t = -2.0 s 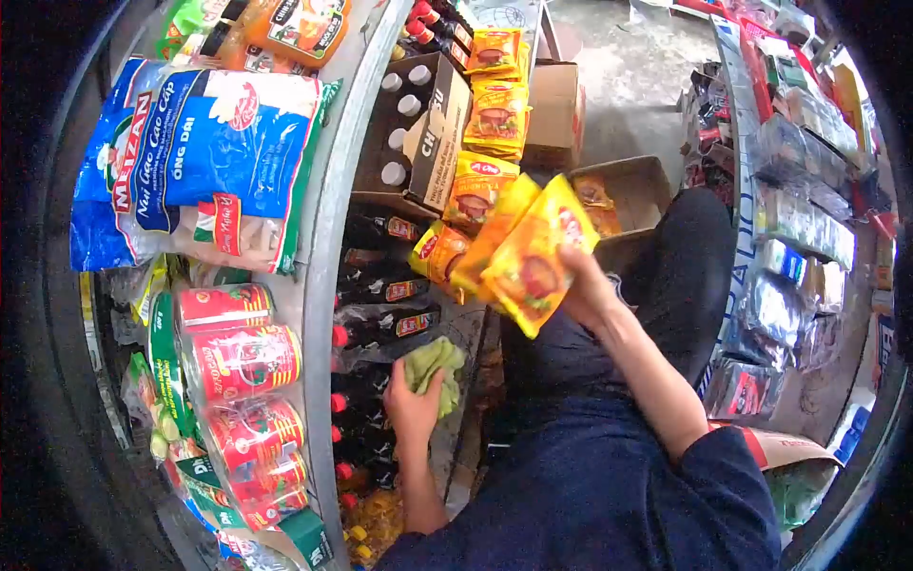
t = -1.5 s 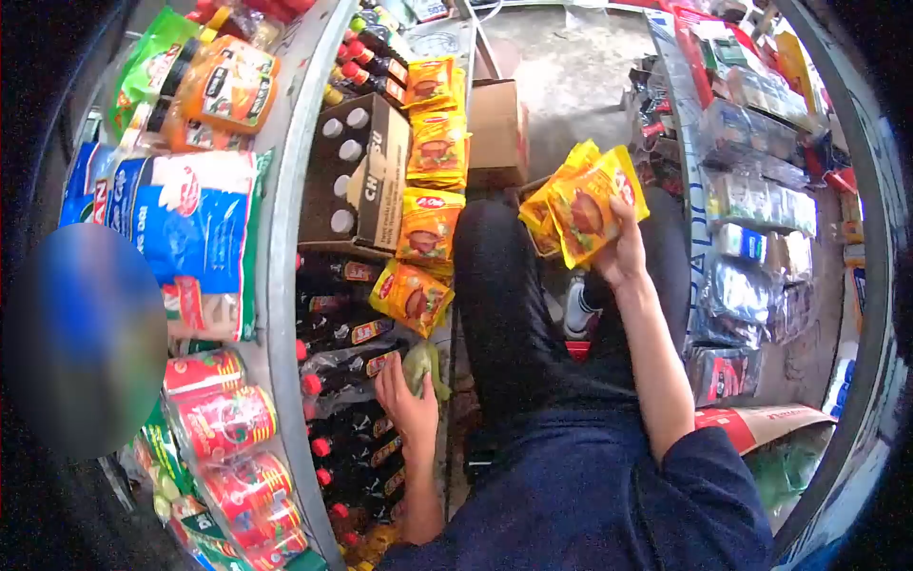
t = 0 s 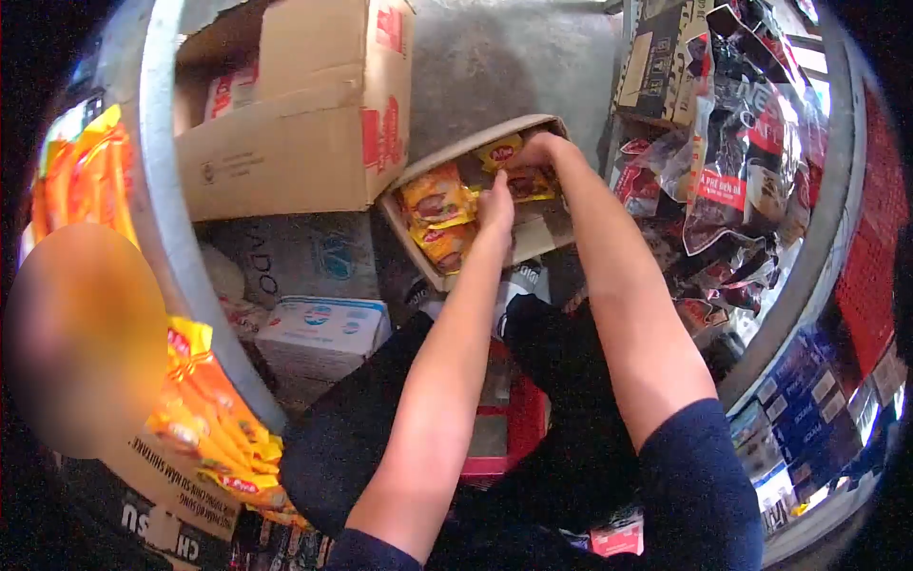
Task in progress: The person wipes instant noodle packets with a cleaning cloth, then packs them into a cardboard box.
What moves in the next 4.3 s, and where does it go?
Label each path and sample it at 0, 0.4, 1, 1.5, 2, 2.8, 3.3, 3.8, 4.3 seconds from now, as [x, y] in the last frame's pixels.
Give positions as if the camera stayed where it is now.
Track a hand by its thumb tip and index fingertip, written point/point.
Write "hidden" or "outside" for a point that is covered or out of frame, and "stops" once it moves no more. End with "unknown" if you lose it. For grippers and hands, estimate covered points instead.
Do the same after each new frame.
bunch of yellow noodle packets: [514, 166] [512, 162] [518, 164] [527, 155] stops
small open cardboard box: [478, 200] [478, 200] [478, 200] [478, 200] [478, 200] [474, 263] [467, 407] [481, 376] [489, 362]
left hand: [501, 171]/[499, 184] [495, 157]/[492, 169] [510, 153]/[506, 159] [514, 172]/[499, 169] [511, 162]/[505, 164] outside [289, 531]/[284, 508] [267, 523]/[272, 490] [271, 531]/[273, 500]
right hand: [506, 173]/[522, 164] [513, 170]/[533, 155] [530, 161]/[542, 141] [535, 175]/[546, 159] [522, 208]/[530, 202] [575, 250]/[596, 242] [536, 496]/[539, 462] [571, 474]/[579, 434] [575, 478]/[576, 440]

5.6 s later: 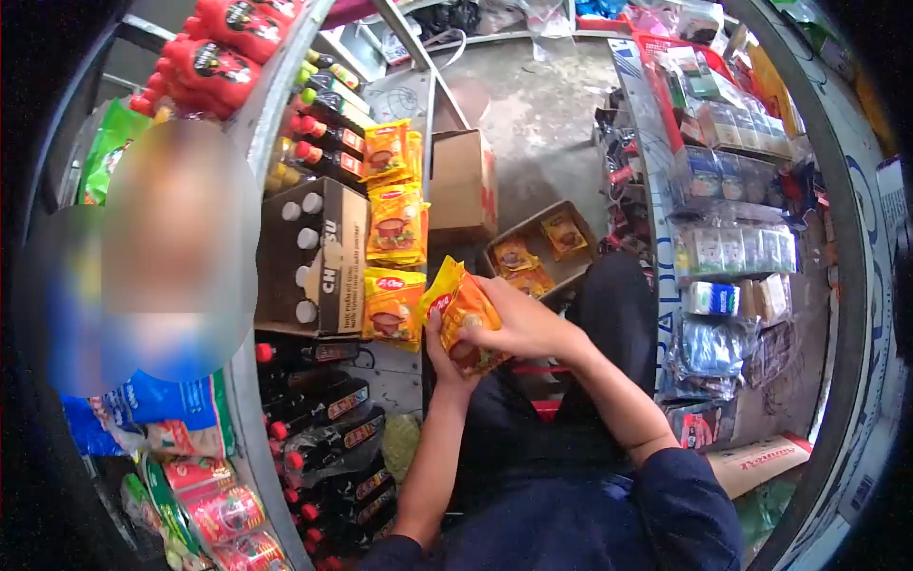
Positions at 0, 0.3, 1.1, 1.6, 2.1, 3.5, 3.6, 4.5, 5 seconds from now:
bunch of yellow noodle packets: [465, 317] [517, 235] [560, 244] [547, 257] [554, 252] [551, 258] [551, 259] [548, 265] [548, 267]
small open cardboard box: [541, 253] [541, 253] [541, 253] [533, 199] [537, 215] [540, 260] stops
left hand: [428, 310]/[463, 289] [502, 225]/[506, 214] [562, 235]/[564, 244] [548, 241]/[521, 257] [553, 238]/[541, 248] [548, 249]/[549, 258] [545, 248]/[550, 258] [535, 250]/[548, 257] [537, 250]/[548, 259]
right hand: [467, 332]/[471, 283] [523, 256]/[515, 221] [560, 248]/[565, 244] [576, 247]/[580, 244] [573, 231]/[577, 241] [555, 256]/[565, 258] [555, 258]/[565, 257] [563, 225]/[567, 216] [562, 230]/[564, 214]

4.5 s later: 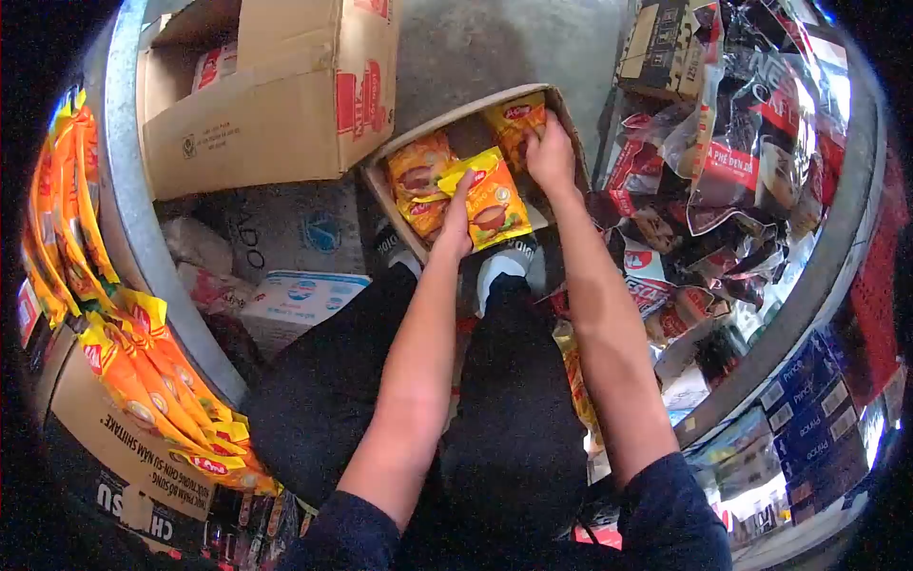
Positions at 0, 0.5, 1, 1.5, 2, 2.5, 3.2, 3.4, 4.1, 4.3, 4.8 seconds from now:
bunch of yellow noodle packets: [488, 198] [488, 199] [489, 199] [492, 192] [484, 198] [485, 193] [510, 154] [489, 150] [482, 149] [473, 143] [468, 152]
left hand: [467, 171]/[489, 178] [471, 171]/[490, 179] [469, 173]/[486, 180] [445, 167]/[480, 173] [481, 172]/[479, 182] [483, 171]/[475, 182] [481, 191]/[478, 166] [472, 189]/[473, 162] [480, 198]/[473, 174] [474, 202]/[476, 173] [467, 202]/[470, 174]
right hand: [530, 130]/[543, 111] [528, 141]/[539, 115] [513, 144]/[527, 128] [506, 183]/[520, 183] [520, 144]/[526, 128] [511, 160]/[522, 149] [511, 172]/[528, 156] [491, 171]/[510, 156] [484, 167]/[505, 150] [477, 163]/[498, 144] [476, 165]/[490, 156]

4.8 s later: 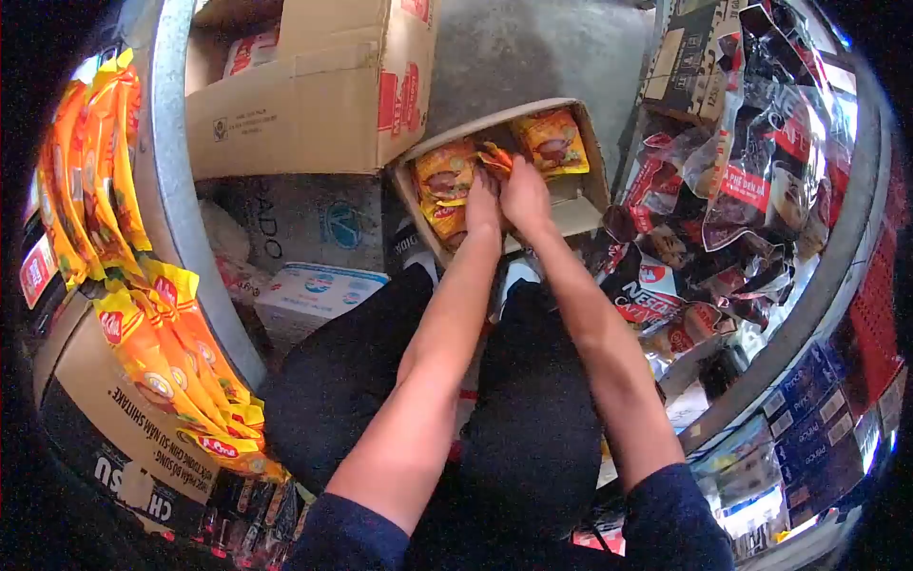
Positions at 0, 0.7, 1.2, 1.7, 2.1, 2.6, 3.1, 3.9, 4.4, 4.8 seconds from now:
bunch of yellow noodle packets: [495, 160] [498, 198] [499, 198] [501, 198] [502, 197] [505, 202] [497, 192] [516, 187] [491, 201] [492, 203]
left hand: [489, 208]/[494, 182] [488, 209]/[491, 188] [493, 197]/[497, 170] [496, 204]/[491, 193] [492, 202]/[490, 194] [494, 202]/[493, 190] [487, 221]/[490, 198] [510, 182]/[495, 188] [494, 238]/[478, 213] [494, 238]/[479, 213]
right hand: [502, 173]/[515, 165] [506, 154]/[507, 139] [493, 165]/[509, 148] [512, 174]/[507, 150] [507, 176]/[516, 161] [514, 174]/[514, 179] [496, 200]/[504, 199] [529, 200]/[519, 203] [516, 168]/[514, 171] [503, 175]/[510, 182]

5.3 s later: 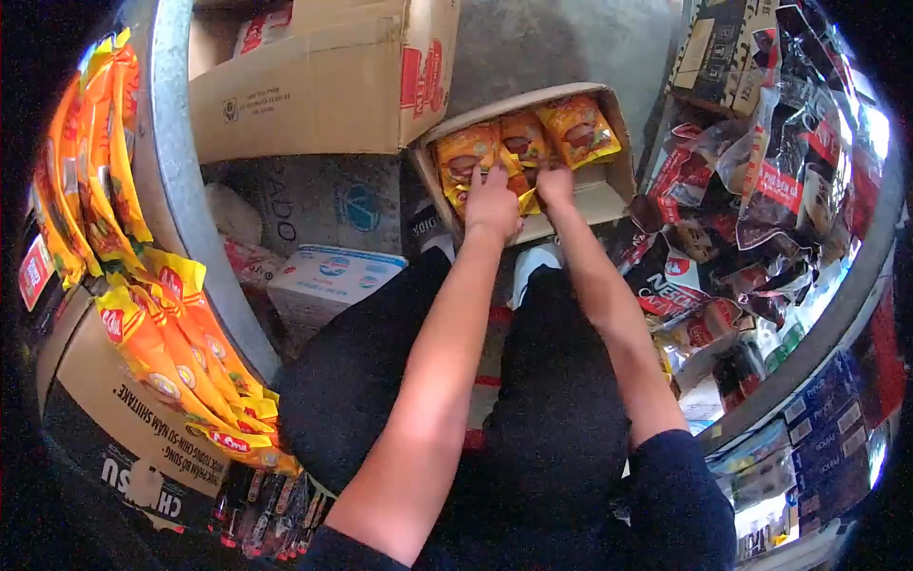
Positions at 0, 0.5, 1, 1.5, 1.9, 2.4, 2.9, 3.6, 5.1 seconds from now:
bunch of yellow noodle packets: [516, 186] [481, 210] [475, 227] [477, 227] [476, 227] [474, 183] [332, 504] [324, 487] [281, 460]
bunch of orange noodle packets: [465, 154] [465, 154] [465, 154] [465, 155] [494, 150] [633, 124] outside [321, 510] [278, 474]
left hand: [518, 224]/[502, 199] [492, 204]/[475, 212] [476, 225]/[467, 233] [479, 224]/[471, 235] [472, 226]/[464, 230] [494, 202]/[463, 187] outside/[341, 557] [295, 526]/[292, 491] [319, 514]/[301, 502]
right hand: [540, 154]/[544, 168] [506, 179]/[524, 179] [471, 179]/[491, 174] [453, 165]/[475, 157] [488, 158]/[502, 133] [647, 151]/[635, 103] outside [354, 557]/[339, 519] [246, 474]/[281, 430]

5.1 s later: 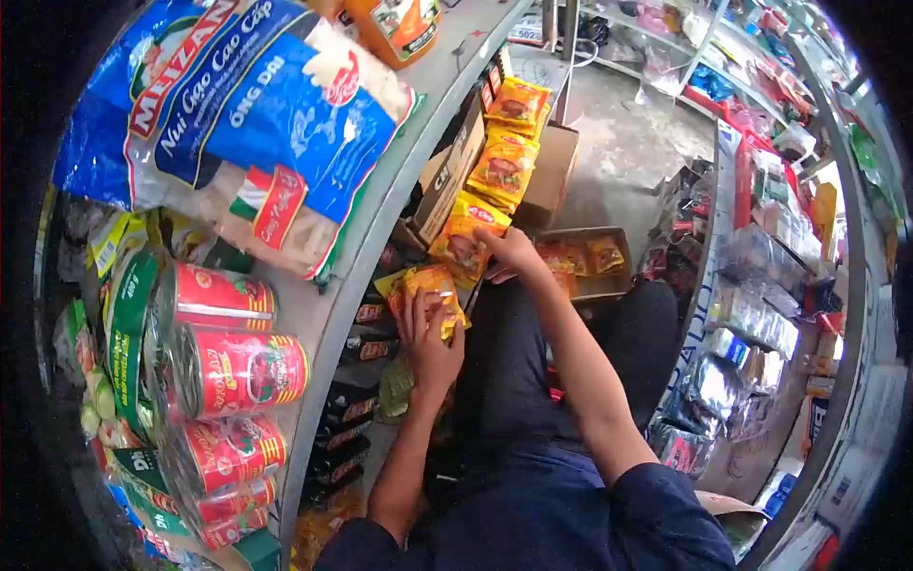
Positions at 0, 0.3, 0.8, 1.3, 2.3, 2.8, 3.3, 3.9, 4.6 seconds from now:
stack of yellow A-One packets: [468, 238] [468, 238] [468, 234] [499, 235] [558, 257] [581, 271] [585, 285] [581, 302] [590, 291]
small bunch of orange-yellow packets: hidden hidden hidden hidden hidden hidden [555, 272] [549, 273] [564, 248]
left hand: [457, 322]/[445, 309] [459, 324]/[449, 315] [463, 327]/[452, 312] [462, 325]/[450, 312] [553, 234]/[561, 240] [593, 263]/[570, 260] [593, 270]/[585, 282] [586, 282]/[572, 289] [597, 274]/[589, 276]
right hand: [477, 230]/[491, 244] [474, 229]/[488, 241] [459, 229]/[489, 232] [490, 224]/[513, 223] [592, 234]/[578, 217] [616, 239]/[619, 243] [570, 256]/[573, 255] [549, 268]/[562, 260] [575, 255]/[572, 240]

